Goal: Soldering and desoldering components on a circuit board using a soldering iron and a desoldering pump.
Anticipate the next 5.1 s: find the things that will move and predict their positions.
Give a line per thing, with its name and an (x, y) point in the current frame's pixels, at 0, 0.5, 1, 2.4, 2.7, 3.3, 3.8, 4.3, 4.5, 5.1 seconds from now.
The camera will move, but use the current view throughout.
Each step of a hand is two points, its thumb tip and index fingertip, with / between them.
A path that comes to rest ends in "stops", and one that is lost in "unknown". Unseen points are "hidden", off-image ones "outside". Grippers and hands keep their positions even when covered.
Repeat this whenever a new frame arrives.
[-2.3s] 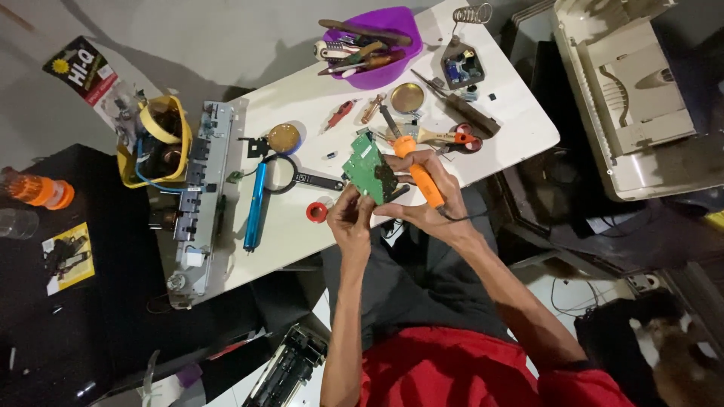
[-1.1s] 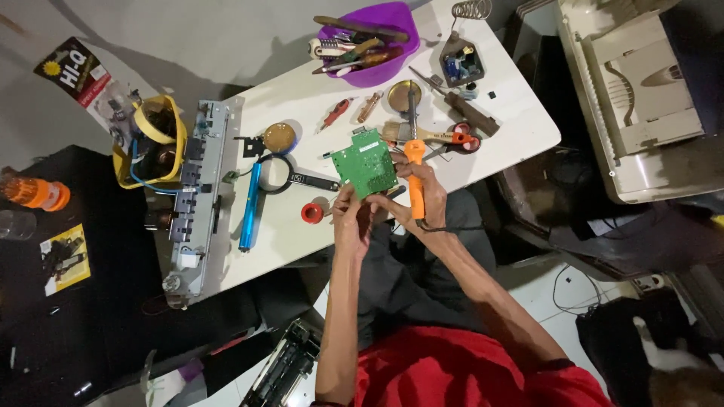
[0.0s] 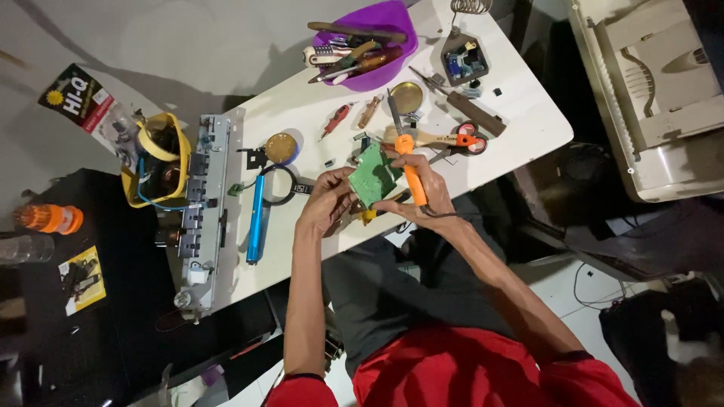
green circuit board: (372, 175) (373, 165) (380, 161) (347, 154) stops
orange soldering iron: (407, 154) (409, 149) (425, 138) (399, 137) (394, 145) (396, 153) (395, 158) (392, 159) (391, 158) (383, 171)
left hand: (361, 181)/(362, 178) (347, 166)/(353, 170) (351, 153)/(361, 158) (319, 150)/(328, 149) (321, 149)/(330, 149) (317, 147)/(327, 144) (316, 145)/(324, 144) (317, 145)/(326, 144) (315, 146)/(323, 145) (315, 151)/(322, 149)
right hand: (379, 205)/(397, 160) (374, 190)/(396, 156) (405, 158)/(410, 134) (396, 145)/(400, 124) (392, 154)/(399, 134) (393, 156)/(399, 145) (391, 161)/(396, 149) (389, 163)/(394, 150) (388, 162)/(394, 150) (385, 177)/(384, 168)

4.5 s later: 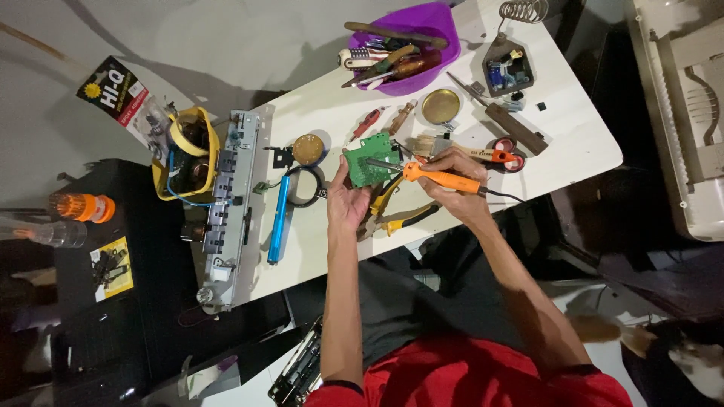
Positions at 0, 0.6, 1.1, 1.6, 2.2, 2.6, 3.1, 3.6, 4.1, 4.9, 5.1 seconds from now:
orange soldering iron: (422, 173) (413, 186) (405, 201) stops
right hand: (418, 177)/(425, 165) (414, 192)/(414, 184) (408, 203)/(408, 206) (417, 210)/(406, 205) (408, 219)/(407, 208) (410, 220)/(406, 209) (415, 227)/(407, 208) (409, 215)/(411, 205) (412, 218)/(406, 210) (405, 210)/(407, 211) (405, 212)/(406, 212)

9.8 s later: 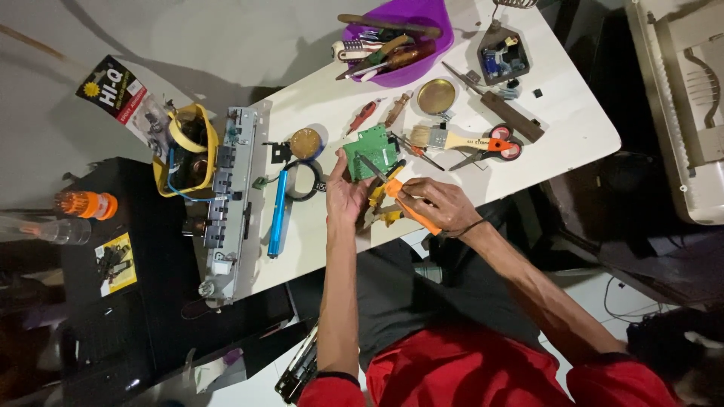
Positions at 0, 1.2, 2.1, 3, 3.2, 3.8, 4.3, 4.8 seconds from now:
green circuit board: (370, 151) (370, 152) (369, 153) (368, 153) (368, 154) (364, 155) (361, 157) (353, 171)
orange soldering iron: (398, 193) (399, 193) (398, 193) (398, 195) (398, 195) (399, 195) (404, 196) (382, 160)
right hand: (405, 199)/(401, 197) (411, 208)/(403, 198) (405, 203)/(403, 199) (404, 205)/(401, 199) (404, 205)/(401, 200) (405, 203)/(404, 201) (407, 207)/(403, 196) (351, 203)/(363, 168)

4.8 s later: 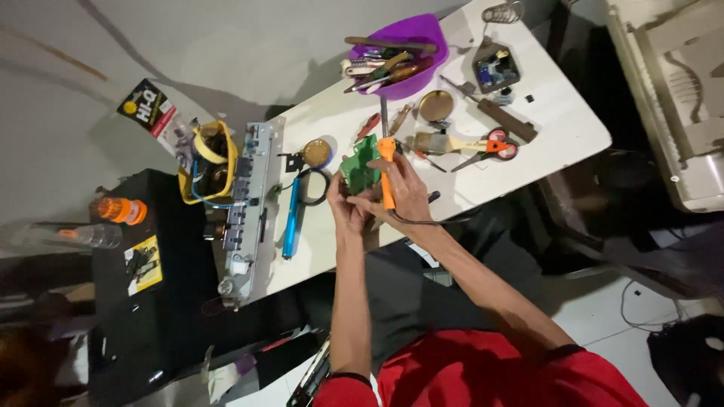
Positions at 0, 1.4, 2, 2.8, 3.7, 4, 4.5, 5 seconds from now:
green circuit board: (361, 168) (356, 198) (355, 192) (358, 185) (341, 170) (352, 168) stops
orange soldering iron: (387, 156) (365, 178) (365, 172) (375, 164) (413, 156) stops
left hand: (343, 161)/(351, 162) (349, 209)/(351, 203) (341, 196)/(345, 201) (348, 185)/(354, 185) (329, 174)/(338, 158) (339, 171)/(344, 160) (337, 171)/(344, 162) (340, 167)/(348, 156)
right hand: (360, 197)/(369, 164) (355, 226)/(351, 190) (346, 221)/(349, 175) (349, 216)/(357, 162) (423, 153)/(410, 143) (418, 153)/(416, 148) (416, 145)/(414, 147) (415, 147)/(412, 149)

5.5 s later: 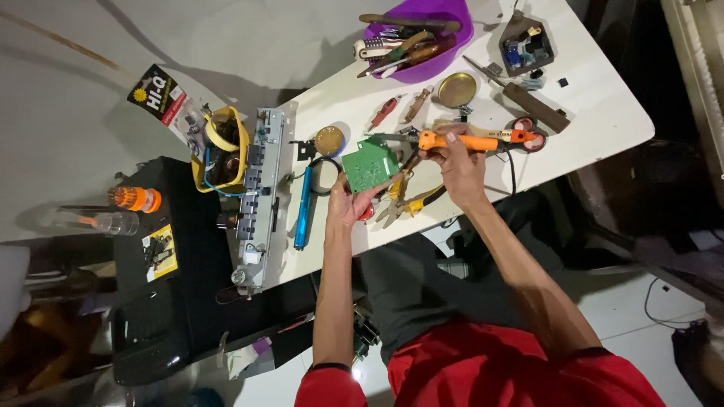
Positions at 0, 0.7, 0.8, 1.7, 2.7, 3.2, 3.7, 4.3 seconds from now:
left hand: (357, 166)/(363, 148) (357, 170)/(364, 150) (357, 168)/(364, 150) (356, 169)/(362, 153) (364, 163)/(363, 159) (366, 164)/(360, 164) stops
right hand: (447, 130)/(441, 129) (434, 141)/(436, 134) (435, 142)/(435, 136) (428, 145)/(427, 144) (454, 122)/(449, 128) (446, 114)/(441, 123) (442, 118)/(438, 124) (441, 116)/(436, 126)

